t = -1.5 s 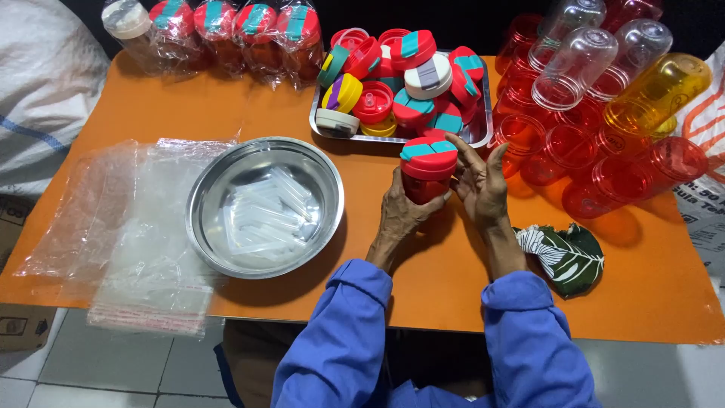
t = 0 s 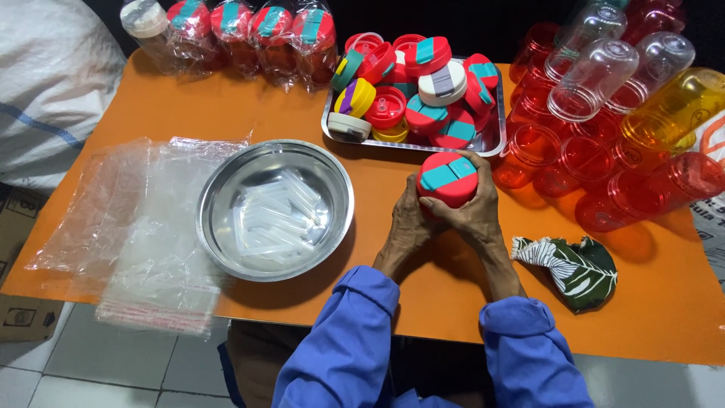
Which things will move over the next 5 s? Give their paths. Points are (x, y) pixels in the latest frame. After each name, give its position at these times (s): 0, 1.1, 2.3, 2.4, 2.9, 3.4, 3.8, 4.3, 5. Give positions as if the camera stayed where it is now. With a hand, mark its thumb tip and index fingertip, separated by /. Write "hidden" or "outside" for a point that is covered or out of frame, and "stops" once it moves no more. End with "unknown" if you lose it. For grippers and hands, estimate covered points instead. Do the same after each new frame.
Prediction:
left hand: (438, 197)/(430, 173) (451, 202)/(430, 175) (460, 215)/(431, 177) stops
right hand: (419, 203)/(461, 152) (433, 210)/(467, 147) (439, 217)/(459, 150) (432, 211)/(455, 150) (433, 207)/(435, 162) (447, 216)/(423, 160) (430, 210)/(434, 161) (409, 181)/(455, 157) (436, 215)/(432, 162)

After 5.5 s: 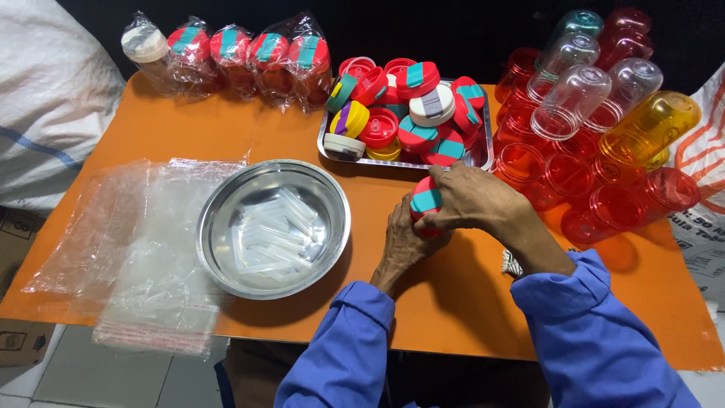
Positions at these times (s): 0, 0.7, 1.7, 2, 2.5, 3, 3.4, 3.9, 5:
left hand: (451, 228)/(421, 193) (450, 228)/(421, 194) (450, 233)/(420, 194) (452, 236)/(421, 196) (429, 243)/(409, 189) (421, 267)/(401, 232) (377, 294)/(375, 286) (204, 320)/(211, 315) (161, 239)/(165, 236)
right hand: (414, 221)/(433, 178) (432, 233)/(429, 166) (434, 237)/(445, 185) (433, 234)/(441, 205) (429, 236)/(437, 210) (415, 238)/(426, 219) (408, 270)/(427, 242) (256, 351)/(256, 328) (194, 329)/(191, 289)

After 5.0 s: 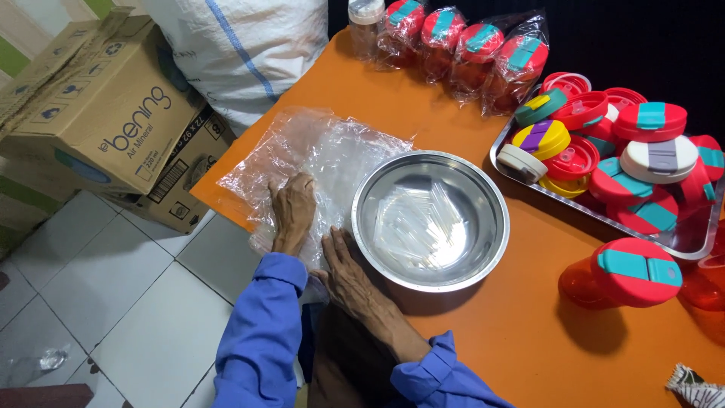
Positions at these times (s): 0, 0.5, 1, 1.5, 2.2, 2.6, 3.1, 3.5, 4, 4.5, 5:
clear plastic bag: (323, 193) (322, 193) (303, 179) (324, 145) (469, 243) (510, 286) (516, 291) (511, 298) (510, 307) stops
left hand: (311, 183)/(314, 181) (306, 173)/(309, 169) (301, 157)/(302, 151) (346, 169)/(344, 147) (429, 207)/(488, 207) (408, 183)/(490, 195) (491, 226)/(500, 201) (504, 239)/(514, 220) (504, 243)/(512, 232) (505, 238)/(501, 234) (508, 228)/(503, 228)
right hand: (311, 272)/(321, 237) (312, 269)/(324, 234) (306, 281)/(312, 255) (445, 291)/(436, 272) (511, 294)/(509, 295) (559, 330)/(558, 321) (556, 348)/(554, 329) (561, 349)/(545, 321) (567, 302)/(558, 293) (574, 298)/(563, 298) (574, 298)/(561, 298)

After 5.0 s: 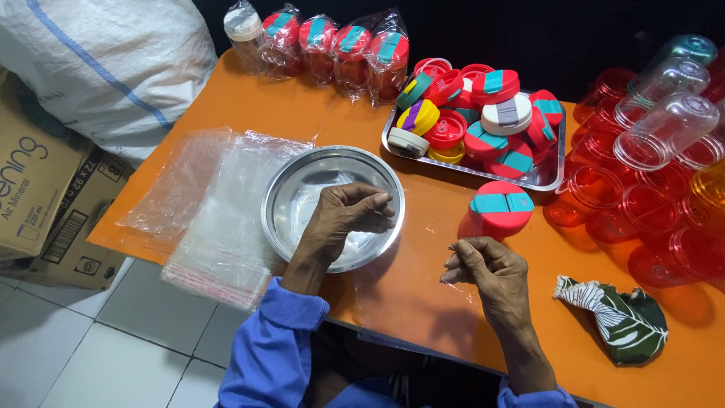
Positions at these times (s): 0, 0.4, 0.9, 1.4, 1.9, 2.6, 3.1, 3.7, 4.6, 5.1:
red bottle with red and teal lid: (496, 215) (496, 215) (496, 215) (496, 215) (496, 215) (496, 215) (496, 215) (496, 214) (495, 213) (524, 217)
clear plastic bag: (416, 266) (414, 268) (427, 293) (448, 334) (471, 285) (431, 290) (417, 291) (416, 295) (406, 272) (440, 270)
left hand: (390, 196)/(390, 198) (388, 192)/(384, 197) (406, 199)/(411, 207) (459, 248)/(470, 239) (429, 195)/(451, 183) (438, 204)/(435, 208) (421, 208)/(417, 210) (420, 212)/(417, 216) (385, 192)/(381, 196) (428, 186)/(424, 189)
right hand: (461, 243)/(454, 247) (460, 247)/(454, 245) (470, 259)/(457, 229) (448, 240)/(439, 243) (477, 217)/(476, 214) (458, 221)/(462, 176) (471, 223)/(478, 204) (475, 233)/(494, 179) (492, 242)/(487, 176) (508, 229)/(535, 183)

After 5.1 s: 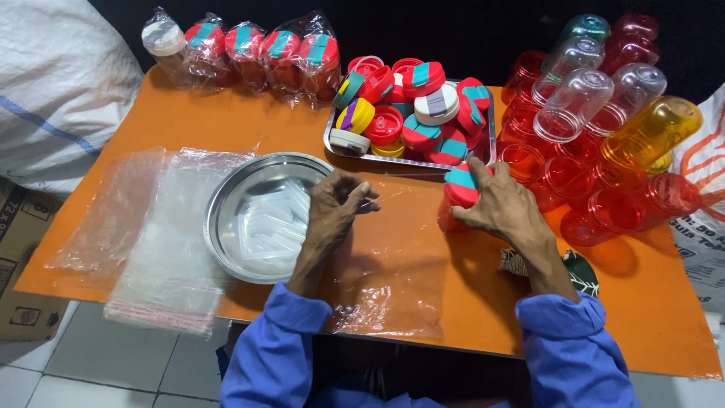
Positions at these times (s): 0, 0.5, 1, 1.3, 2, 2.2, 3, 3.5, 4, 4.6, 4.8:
red bottle with red and teal lid: (459, 198) (476, 208) (473, 203) (473, 203) (473, 203) (473, 203) (473, 203) (473, 203) (473, 206) (497, 200) (502, 179)
clear plastic bag: (391, 261) (407, 250) (401, 251) (391, 265) (392, 245) (393, 247) (398, 229) (406, 234) (408, 234) (405, 229) (405, 228)
left hand: (368, 181)/(366, 184) (402, 163)/(399, 164) (404, 174)/(400, 173) (399, 178)/(396, 175) (383, 171)/(376, 165) (393, 191)/(387, 169) (389, 169)/(387, 172) (398, 173)/(396, 175) (391, 176)/(388, 173) stops
right hand: (450, 212)/(470, 165) (470, 235)/(485, 172) (441, 215)/(438, 178) (420, 207)/(419, 193) (405, 225)/(390, 223) (404, 227)/(390, 225) (403, 241)/(407, 226) (474, 204)/(479, 180) (483, 235)/(472, 169) (505, 238)/(515, 175) (516, 221)/(545, 134)

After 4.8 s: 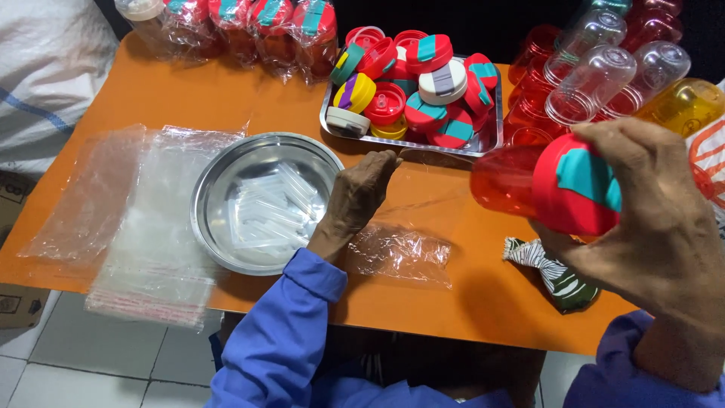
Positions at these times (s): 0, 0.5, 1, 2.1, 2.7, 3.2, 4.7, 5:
red bottle with red and teal lid: (549, 184) (444, 189) (431, 194) (433, 198) (429, 209) (429, 219) (412, 202) (413, 200)
clear plastic bag: (410, 221) (404, 232) (399, 226) (413, 232) (419, 240) (421, 243) (415, 218) (414, 215)
left hand: (396, 163)/(394, 161) (397, 163)/(396, 160) (409, 159)/(407, 166) (431, 227)/(429, 163) (415, 154)/(442, 168) (394, 159)/(420, 159) (388, 155)/(409, 158) (386, 150)/(404, 157)
right hand: (539, 221)/(583, 126) (457, 210)/(443, 160) (434, 220)/(442, 145) (431, 229)/(427, 155) (428, 237)/(430, 166) (418, 245)/(423, 174) (462, 183)/(441, 185) (444, 202)/(429, 187)

